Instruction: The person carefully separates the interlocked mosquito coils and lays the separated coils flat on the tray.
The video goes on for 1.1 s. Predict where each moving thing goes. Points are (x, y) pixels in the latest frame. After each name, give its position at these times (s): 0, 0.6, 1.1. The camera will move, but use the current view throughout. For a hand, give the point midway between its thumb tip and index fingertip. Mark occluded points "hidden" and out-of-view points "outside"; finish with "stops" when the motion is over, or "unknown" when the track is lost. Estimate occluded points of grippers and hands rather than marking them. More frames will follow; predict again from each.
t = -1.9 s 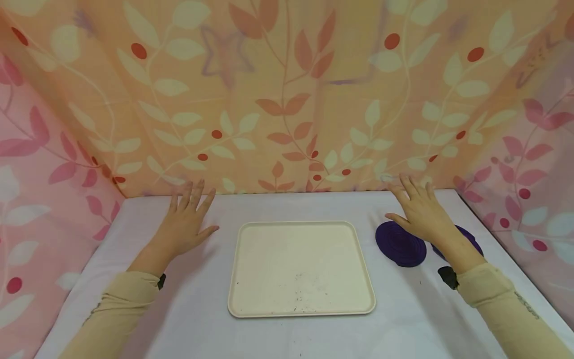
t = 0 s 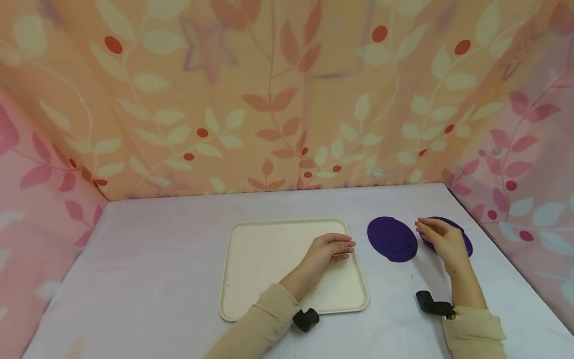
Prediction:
left hand: (349, 242) (385, 248) (370, 246)
right hand: (417, 223) (422, 232) (420, 235)

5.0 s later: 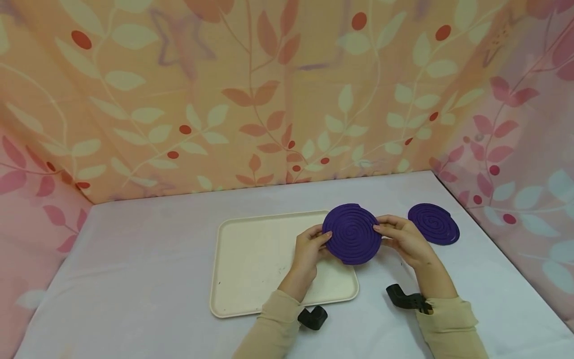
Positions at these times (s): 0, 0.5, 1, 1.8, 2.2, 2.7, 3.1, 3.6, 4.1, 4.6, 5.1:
purple spiral mosquito coil: (352, 234) (336, 239) (319, 245) (299, 248) (296, 254) (289, 246) (282, 240) (288, 243) stops
purple spiral mosquito coil: (352, 234) (336, 239) (319, 245) (299, 248) (296, 254) (289, 246) (282, 240) (288, 243) stops
left hand: (332, 232) (317, 235) (300, 241) (283, 244) (287, 249) (280, 243) (273, 240) (280, 245) (282, 247) stops
right hand: (374, 226) (358, 232) (341, 241) (319, 238) (315, 239) (302, 235) (291, 236) (294, 236) (292, 241) stops

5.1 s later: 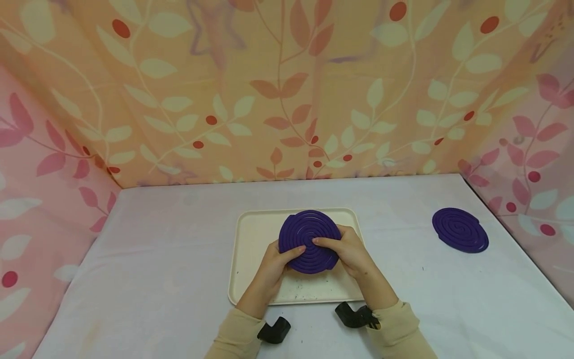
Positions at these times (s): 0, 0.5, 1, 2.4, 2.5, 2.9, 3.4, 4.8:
left hand: (303, 245) (304, 245) (302, 242) (302, 243) (303, 243) (303, 244) (305, 246) (292, 239)
right hand: (313, 238) (312, 239) (312, 237) (311, 236) (311, 236) (312, 236) (312, 238) (331, 223)

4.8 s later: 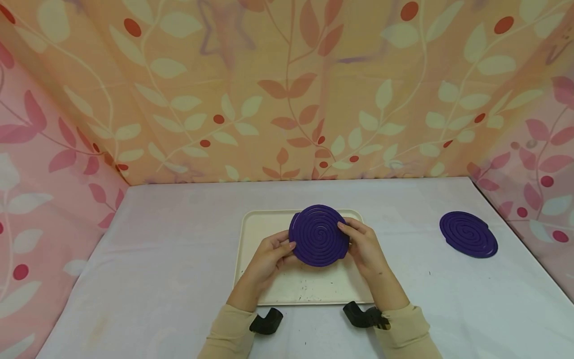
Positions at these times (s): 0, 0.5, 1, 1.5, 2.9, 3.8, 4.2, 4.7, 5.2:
left hand: (297, 239) (290, 236) (289, 235) (288, 235) (286, 236) stops

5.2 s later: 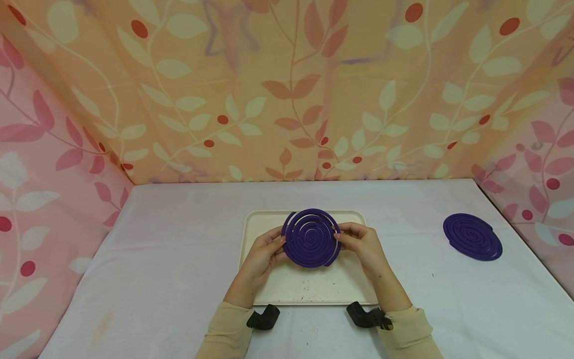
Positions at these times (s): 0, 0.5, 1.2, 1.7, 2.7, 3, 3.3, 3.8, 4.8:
purple spiral mosquito coil: (311, 238) (310, 237) (310, 237) (310, 237) (310, 238) (310, 238) (312, 239) (303, 236) (285, 227)
purple spiral mosquito coil: (311, 237) (311, 237) (311, 237) (313, 237) (313, 237) (313, 237) (312, 236) (317, 233) (329, 223)
left hand: (286, 234) (286, 234) (286, 233) (286, 234) (285, 234) (290, 236) (293, 236) (284, 232) (266, 225)
right hand: (334, 234) (333, 234) (334, 234) (334, 234) (334, 234) (335, 233) (334, 233) (339, 231) (351, 224)

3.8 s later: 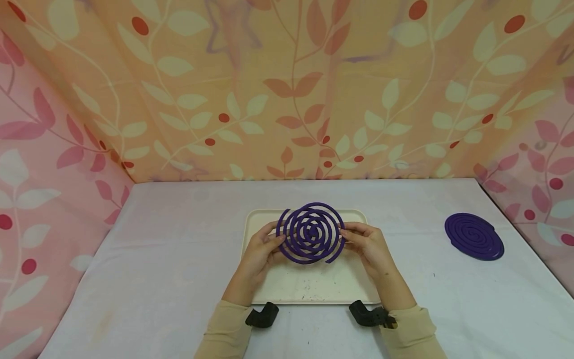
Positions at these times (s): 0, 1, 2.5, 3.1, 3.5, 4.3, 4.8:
purple spiral mosquito coil: (304, 235) (286, 226) (276, 234) stops
purple spiral mosquito coil: (318, 232) (330, 223) (343, 222) (339, 227) stops
left hand: (285, 231) (267, 224) (257, 232) (257, 235) (257, 233) (250, 228) (250, 225)
right hand: (340, 230) (352, 224) (362, 218) (360, 223) (359, 221) (360, 220) (367, 220)

